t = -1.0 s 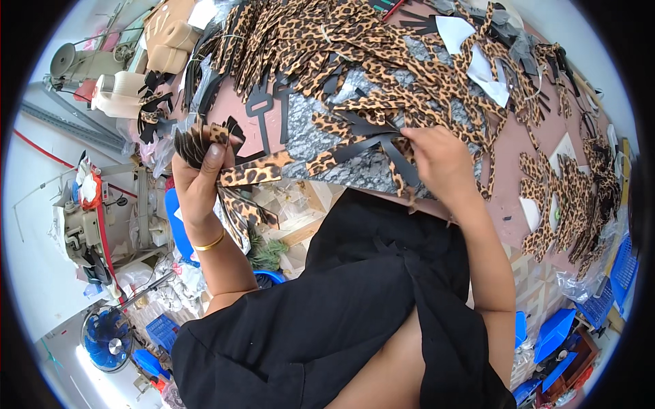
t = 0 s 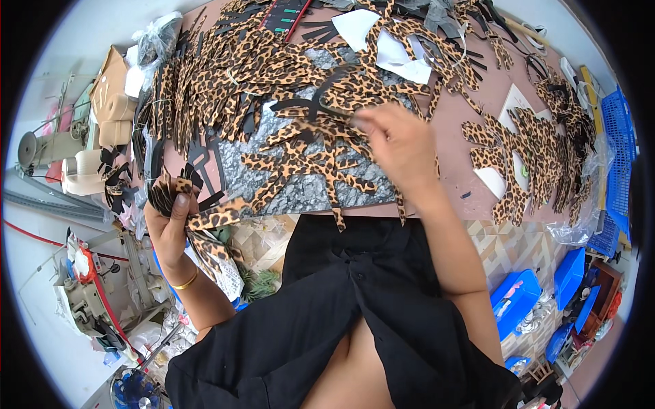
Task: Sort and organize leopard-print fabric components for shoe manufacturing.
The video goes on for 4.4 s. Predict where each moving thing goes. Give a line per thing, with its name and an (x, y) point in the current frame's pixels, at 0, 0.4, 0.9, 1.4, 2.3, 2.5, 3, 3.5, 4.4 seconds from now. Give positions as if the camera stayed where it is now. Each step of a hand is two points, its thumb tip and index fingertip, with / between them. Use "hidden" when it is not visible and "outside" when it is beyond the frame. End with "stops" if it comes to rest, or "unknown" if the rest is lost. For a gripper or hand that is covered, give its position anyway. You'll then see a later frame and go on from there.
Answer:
bundle of leopard-print fabric pieces: (179, 199) (180, 200) (179, 198) (154, 208) (178, 204) (249, 198) (286, 188) (190, 217) (278, 193)
branched leopard-print piece with black backing: (330, 105) (364, 89) (369, 95) hidden hidden hidden hidden hidden hidden
branched leopard-print fabric piece: (330, 164) (330, 164) (330, 164) (322, 165) (320, 159) (348, 98) (353, 105) hidden hidden
forked leopard-print strap piece: (285, 172) (285, 172) (285, 172) (285, 172) (285, 172) (285, 172) (285, 172) (292, 199) hidden
left hand: (182, 190)/(189, 185) (183, 189)/(190, 189) (178, 187)/(186, 191) (148, 192)/(162, 202) (178, 191)/(182, 193) (256, 190)/(245, 181) (299, 181)/(291, 166) (197, 204)/(193, 203) (270, 183)/(267, 169)
right hand: (366, 121)/(364, 109) (444, 102)/(425, 92) (442, 142)/(439, 128) (344, 160)/(344, 150) (356, 163)/(348, 150) (390, 118)/(380, 100) (374, 148)/(373, 136) (338, 204)/(341, 194) (285, 344)/(253, 327)

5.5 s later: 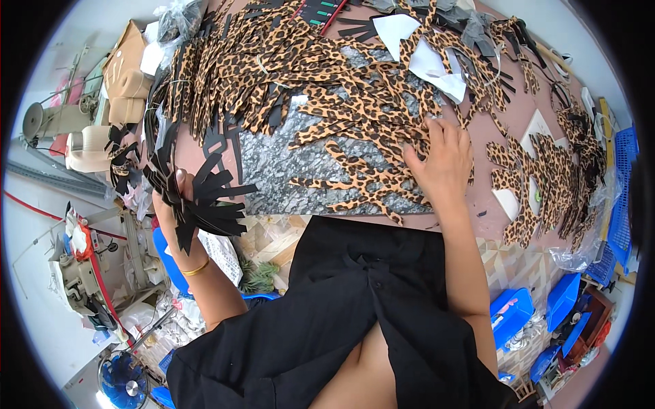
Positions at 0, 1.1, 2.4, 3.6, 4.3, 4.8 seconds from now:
bundle of leopard-print fabric pieces: (186, 199) (186, 198) (194, 177) (204, 156) (195, 160) (196, 175)
black-backed leopard-print strap piece: hidden hidden (394, 124) (417, 138) (417, 138) (394, 141)
left hand: (178, 170)/(179, 186) (181, 182)/(171, 189) (191, 157)/(194, 169) (189, 129)/(191, 129) (192, 145)/(179, 131) (191, 160)/(196, 154)
right hand: (418, 144)/(426, 120) (351, 222)/(350, 214) (397, 160)/(408, 136) (538, 149)/(558, 156) (540, 154)/(556, 156) (376, 115)/(381, 114)

